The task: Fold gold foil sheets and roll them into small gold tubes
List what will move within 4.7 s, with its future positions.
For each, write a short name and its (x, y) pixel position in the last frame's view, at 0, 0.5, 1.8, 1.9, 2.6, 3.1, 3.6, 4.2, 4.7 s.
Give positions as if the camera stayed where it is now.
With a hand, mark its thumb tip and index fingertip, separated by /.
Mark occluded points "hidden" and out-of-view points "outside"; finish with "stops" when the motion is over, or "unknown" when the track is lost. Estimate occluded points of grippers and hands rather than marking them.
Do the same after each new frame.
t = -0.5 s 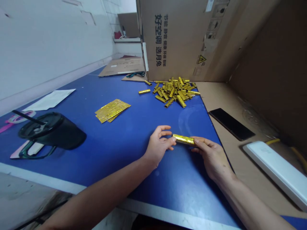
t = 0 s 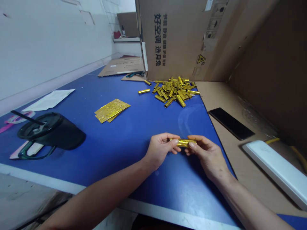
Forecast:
gold foil tube: (183, 143) (182, 146) (181, 150) (180, 150) (182, 144) (182, 140) (185, 139) (185, 144) (187, 139)
left hand: (179, 140)/(180, 139) (180, 140)/(179, 141) (186, 154)/(187, 147) (184, 153)/(186, 146) (184, 146)/(184, 143) (180, 144)/(177, 138) (181, 143)/(176, 133) (187, 150)/(184, 139) (180, 139)/(180, 136)
right hand: (190, 143)/(189, 137) (187, 146)/(184, 143) (183, 150)/(176, 153) (182, 149)/(175, 152) (192, 142)/(191, 141) (192, 142)/(190, 143) (194, 140)/(192, 142) (192, 143)/(192, 147) (198, 137)/(196, 141)

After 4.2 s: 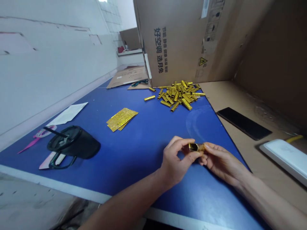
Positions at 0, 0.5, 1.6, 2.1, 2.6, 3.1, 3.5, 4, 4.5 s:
left hand: (199, 153)/(195, 142) (191, 143)/(191, 139) (185, 144)/(187, 140) (187, 142)/(188, 141) (190, 144)/(187, 138) (189, 143)/(188, 142) (192, 146)/(189, 143) (185, 138)/(184, 140) (190, 143)/(189, 138)
right hand: (204, 146)/(204, 150) (209, 140)/(208, 144) (204, 142)/(204, 146) (204, 142)/(200, 140) (202, 145)/(201, 141) (201, 147)/(198, 145) (200, 146)/(196, 144) (205, 140)/(202, 140) (203, 142)/(201, 141)

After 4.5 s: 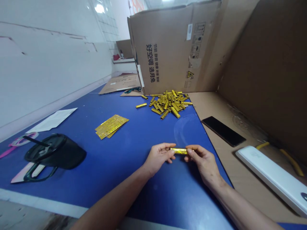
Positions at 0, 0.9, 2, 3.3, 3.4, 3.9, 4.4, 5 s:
gold foil tube: (179, 151) (169, 136) hidden hidden hidden hidden hidden hidden
gold foil sheet with tan backing: (111, 126) (111, 126) (111, 126) (113, 125) (113, 125) (99, 118) (156, 154) (156, 154)
gold foil sheet: (114, 131) (114, 131) (114, 131) (114, 131) (114, 131) (114, 131) (109, 129) (102, 117)
left hand: (175, 151)/(176, 146) (163, 135)/(164, 133) (135, 118)/(133, 114) (112, 128)/(111, 127) (110, 126)/(110, 127) (90, 111)/(89, 110) (137, 130)/(132, 124) (105, 124)/(106, 121)
right hand: (187, 150)/(186, 149) (185, 149)/(184, 153) (184, 150)/(183, 154) stops

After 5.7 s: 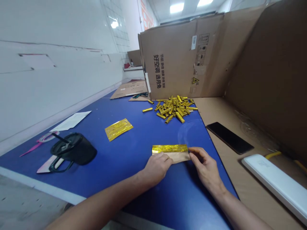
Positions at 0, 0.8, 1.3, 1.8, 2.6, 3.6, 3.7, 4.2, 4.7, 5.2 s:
gold foil sheet with tan backing: (170, 153) (177, 151) (178, 148) (178, 149) (178, 147) (178, 142) (177, 143) (176, 140) (175, 143) (176, 146)
left hand: (169, 163)/(171, 164) (176, 160)/(179, 146) (178, 161)/(178, 143) (180, 157)/(176, 137) (175, 149)/(174, 136) (186, 140)/(180, 129) (182, 139)/(178, 129) (176, 134)/(172, 123) (176, 149)/(169, 136) (174, 151)/(173, 136)
right hand: (191, 154)/(188, 150) (182, 166)/(178, 154) (171, 158)/(171, 145) (168, 146)/(172, 136) (174, 145)/(175, 133) (178, 141)/(180, 130) (177, 142)/(180, 131) (173, 151)/(178, 138) (178, 147)/(178, 138) (181, 148)/(185, 138)

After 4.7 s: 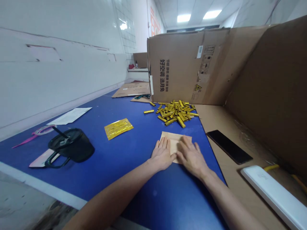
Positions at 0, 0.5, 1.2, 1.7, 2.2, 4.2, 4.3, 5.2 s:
gold foil sheet with tan backing: (175, 148) (176, 150) (173, 144) (187, 156) (191, 167) (184, 154) (187, 157) (181, 158)
left hand: (176, 154)/(169, 140) (174, 156)/(173, 140) (178, 158)/(181, 148) (191, 167)/(187, 151) (193, 180)/(199, 169) (187, 169)/(188, 152) unknown
right hand: (178, 152)/(178, 143) (180, 153)/(185, 143) (177, 152)/(174, 146) (160, 178)/(158, 156) (171, 162)/(168, 148) (182, 148)/(185, 138) (172, 157)/(174, 142) (177, 155)/(183, 144)

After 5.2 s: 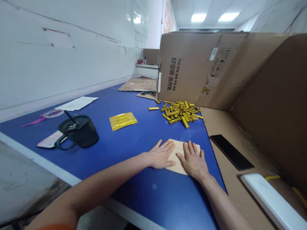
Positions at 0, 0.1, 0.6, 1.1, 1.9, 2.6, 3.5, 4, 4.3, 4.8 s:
gold foil sheet with tan backing: (182, 157) (182, 156) (184, 156) (183, 157) (171, 152) (177, 157) (171, 153) (174, 152) (183, 171) (185, 175)
left hand: (178, 164)/(176, 145) (185, 161)/(180, 144) (193, 164)/(189, 144) unknown
right hand: (178, 153)/(185, 144) (179, 154)/(184, 144) (183, 155)/(185, 144) (192, 150)/(193, 143) (175, 157)/(176, 147) (171, 158)/(172, 145) (170, 162)/(178, 146) (181, 154)/(178, 145) (175, 155)/(174, 148) (178, 151)/(174, 145)

